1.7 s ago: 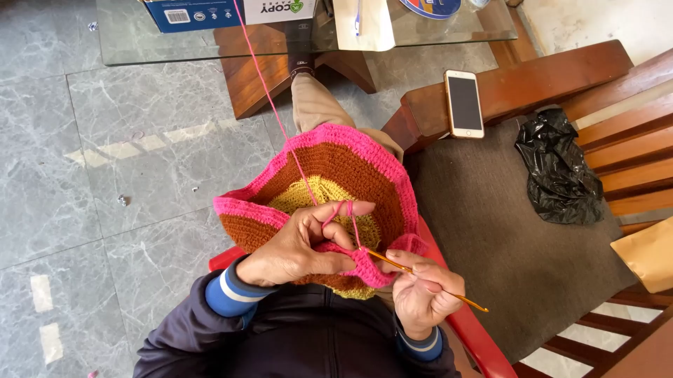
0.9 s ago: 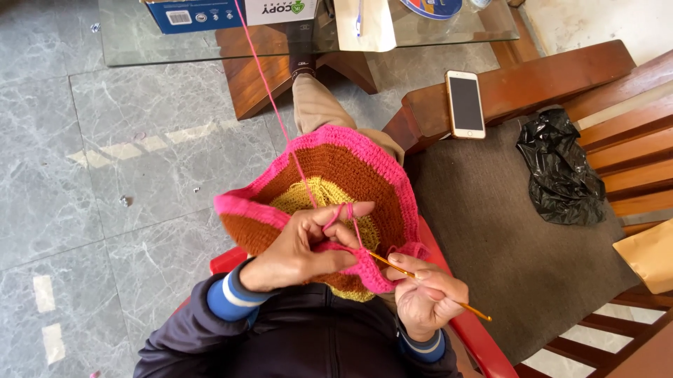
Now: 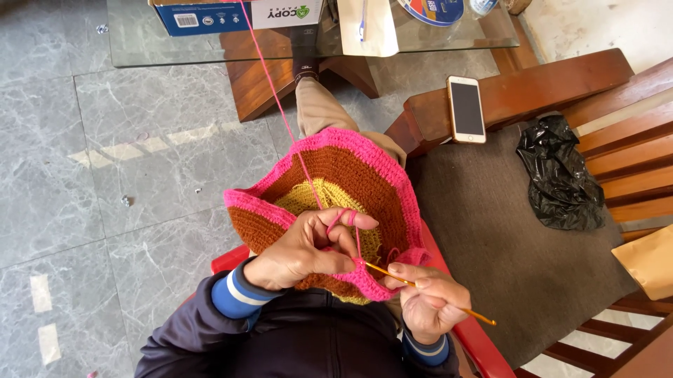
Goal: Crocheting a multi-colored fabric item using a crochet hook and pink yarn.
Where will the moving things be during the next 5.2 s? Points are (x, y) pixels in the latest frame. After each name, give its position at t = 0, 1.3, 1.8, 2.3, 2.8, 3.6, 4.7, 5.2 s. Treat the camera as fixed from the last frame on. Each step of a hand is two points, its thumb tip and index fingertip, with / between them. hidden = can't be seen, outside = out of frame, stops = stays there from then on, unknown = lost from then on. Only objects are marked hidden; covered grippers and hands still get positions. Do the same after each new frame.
golden crochet hook: (429, 292) (399, 258) (410, 246) (421, 250) (377, 264) (389, 262) (378, 257) (428, 267)
left hand: (358, 267)/(376, 225) (365, 268)/(377, 219) (330, 230)/(356, 219) (358, 262)/(369, 224) (362, 246)/(361, 194) (363, 245)/(367, 204) (367, 258)/(344, 175) (359, 249)/(367, 202)
right hand: (437, 300)/(427, 284) (402, 272)/(396, 253) (430, 245)/(414, 241) (438, 246)/(420, 248) (371, 257)/(372, 255) (388, 270)/(390, 257) (375, 265)/(374, 251) (438, 268)/(431, 261)

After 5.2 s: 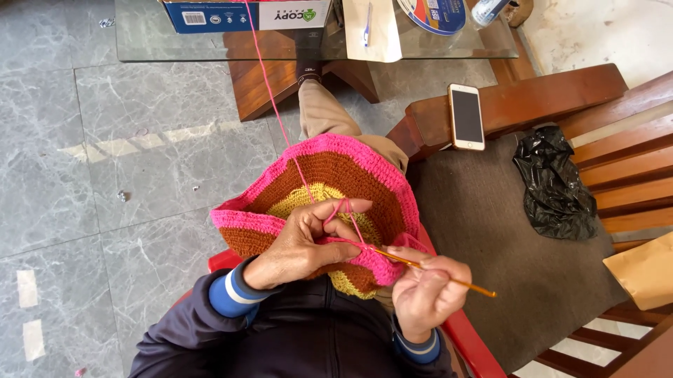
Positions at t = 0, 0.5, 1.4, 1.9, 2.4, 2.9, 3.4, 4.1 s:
golden crochet hook: (429, 270) (384, 263) (425, 284) (423, 291) (415, 258) (418, 255) (403, 283) (379, 272)
pink yarn strand: (287, 136) (294, 136) (295, 139) (296, 138) (296, 136) (303, 135) (290, 136) (293, 136)
left hand: (361, 250)/(370, 203) (370, 252)/(363, 188) (353, 263)/(376, 227) (350, 266)/(374, 220) (365, 259)/(376, 209) (355, 281)/(359, 173) (362, 247)/(357, 182) (366, 249)/(345, 178)
right hand: (439, 270)/(432, 264) (374, 262)/(382, 252) (432, 291)/(424, 276) (428, 294)/(421, 285) (429, 262)/(417, 254) (438, 257)/(421, 252) (407, 291)/(405, 279) (374, 273)/(376, 268)

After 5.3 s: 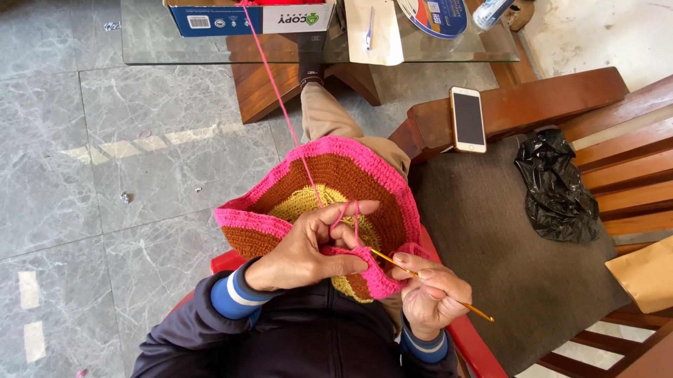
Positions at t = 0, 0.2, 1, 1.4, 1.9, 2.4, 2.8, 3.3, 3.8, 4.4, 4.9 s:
pink, brown and yellow crocheted hat: (321, 205) (322, 203) (321, 202) (322, 203) (321, 204) (321, 206) (322, 207) (322, 201) (322, 202) (333, 212) (335, 217)
golden crochet hook: (430, 283) (426, 281) (406, 258) (412, 242) (418, 243) (418, 257) (389, 280) (416, 284) (431, 265) (415, 250) (397, 264)
pink yarn strand: (294, 139) (296, 139) (284, 137) (292, 138) (290, 141) (289, 141) (289, 141) (293, 138) (289, 139) (274, 136) (285, 137)
left hand: (367, 269)/(378, 203) (354, 262)/(375, 212) (363, 248)/(369, 194) (363, 260)/(376, 200) (353, 266)/(372, 213) (355, 266)/(375, 221) (361, 251)/(371, 209) (362, 255)/(356, 240) (362, 258)/(363, 233) (339, 216)/(337, 166) (341, 269)/(352, 186)
right hand: (435, 290)/(431, 277) (435, 284)/(427, 275) (392, 253)/(399, 242) (422, 247)/(414, 236) (437, 239)/(420, 238) (427, 255)/(411, 253) (379, 280)/(379, 270) (417, 281)/(416, 276) (437, 255)/(424, 255) (429, 246)/(413, 249) (407, 258)/(393, 262)

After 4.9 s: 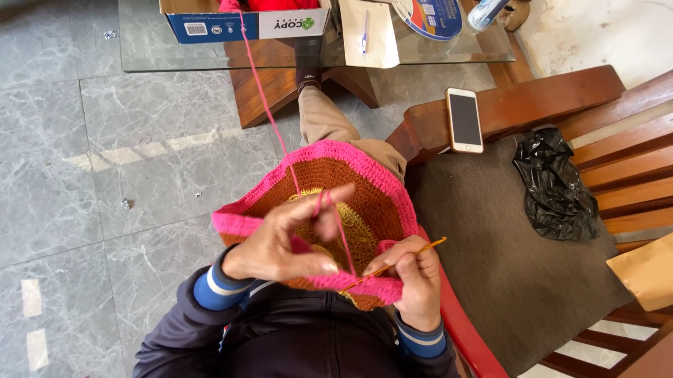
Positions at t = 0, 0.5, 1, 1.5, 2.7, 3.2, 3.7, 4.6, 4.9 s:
pink, brown and yellow crocheted hat: (331, 217) (334, 215) (331, 215) (327, 211) (318, 205) (319, 204) (320, 205) stops
golden crochet hook: (394, 264) (415, 264) (411, 265) (414, 258) (406, 274) (406, 261) (394, 265) (417, 267) (420, 268)
pink yarn strand: (280, 139) (265, 135) (282, 134) (295, 134) (290, 138) stops
left hand: (338, 270)/(348, 186) (319, 203)/(305, 219) (337, 238)/(326, 150) (368, 273)/(331, 166) (361, 250)/(346, 175) (369, 249)/(354, 177) (364, 255)/(373, 202) (345, 263)/(366, 236) (337, 263)/(361, 240)
right hand: (404, 257)/(390, 262) (430, 258)/(414, 260) (427, 264)/(410, 263) (419, 262)/(407, 254) (410, 280)/(407, 267) (409, 262)/(404, 255) (398, 269)/(395, 257) (423, 265)/(418, 264) (425, 263)/(421, 263)

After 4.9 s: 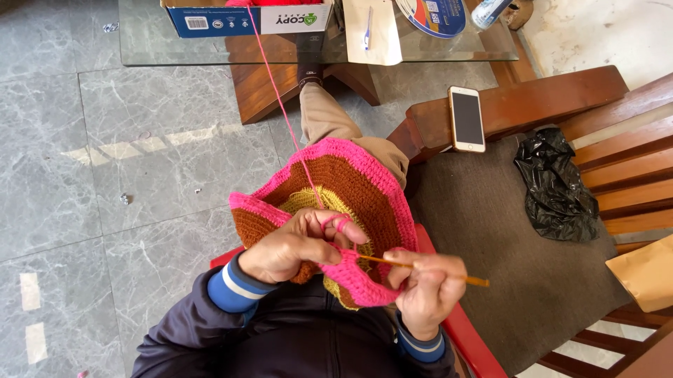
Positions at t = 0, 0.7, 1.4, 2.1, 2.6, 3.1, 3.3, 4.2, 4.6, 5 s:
pink, brown and yellow crocheted hat: (325, 207) (328, 205) (337, 201) (335, 199) (334, 200) (333, 206) (334, 206) (341, 210) (336, 207) (334, 205)
golden crochet hook: (422, 269) (390, 207) (416, 242) (419, 235) (420, 261) (414, 244) (401, 237) (431, 248) (397, 249) (408, 238)
pink yarn strand: (294, 139) (274, 136) (285, 137) (291, 138) (291, 138) (289, 139) (287, 139) (284, 138) (290, 138) (295, 137)
left hand: (338, 263)/(363, 240) (336, 208)/(343, 205) (366, 230)/(367, 232) (366, 247)/(370, 201) (352, 254)/(369, 220) (369, 249)/(374, 222) (368, 246)/(372, 219) (325, 225)/(356, 223) (367, 250)/(367, 190) (359, 247)/(368, 202)
right hand: (426, 263)/(422, 264) (352, 276)/(363, 226) (388, 240)/(385, 228) (399, 233)/(391, 227) (392, 252)/(385, 248) (388, 240)/(382, 240) (378, 233)/(380, 228) (431, 245)/(417, 247) (387, 242)/(386, 230) (420, 239)/(403, 239)

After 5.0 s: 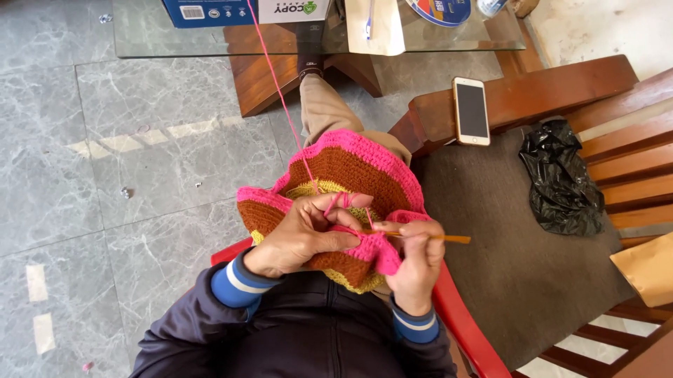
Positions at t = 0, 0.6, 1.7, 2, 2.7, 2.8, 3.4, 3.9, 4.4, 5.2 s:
pink, brown and yellow crocheted hat: (334, 202) (335, 202) (338, 203) (339, 203) (343, 211) (346, 212) (344, 216) (338, 208) stops
golden crochet hook: (410, 235) (394, 266) (402, 284) (427, 269) (419, 245) (414, 251) (472, 265) (417, 250) (398, 262) (391, 261)
pink yarn strand: (293, 132) (283, 136) (286, 134) (285, 134) (263, 124) (268, 124) (296, 135) (281, 132) (291, 132) (287, 131)
left hand: (360, 245)/(369, 199) (361, 231)/(363, 200) (350, 230)/(352, 207) (349, 228)/(352, 223) (326, 202)/(323, 204) (291, 228)/(283, 237) (353, 254)/(323, 260) (373, 242)/(338, 168) (363, 252)/(360, 177) (374, 252)/(363, 188)
right hand: (423, 236)/(405, 236) (385, 252)/(375, 248) (392, 270)/(388, 262) (418, 261)/(410, 259) (423, 243)/(408, 246) (415, 249)/(404, 254) (479, 264)/(461, 271) (416, 247)/(406, 241) (398, 254)/(388, 252) (379, 248)/(378, 238)

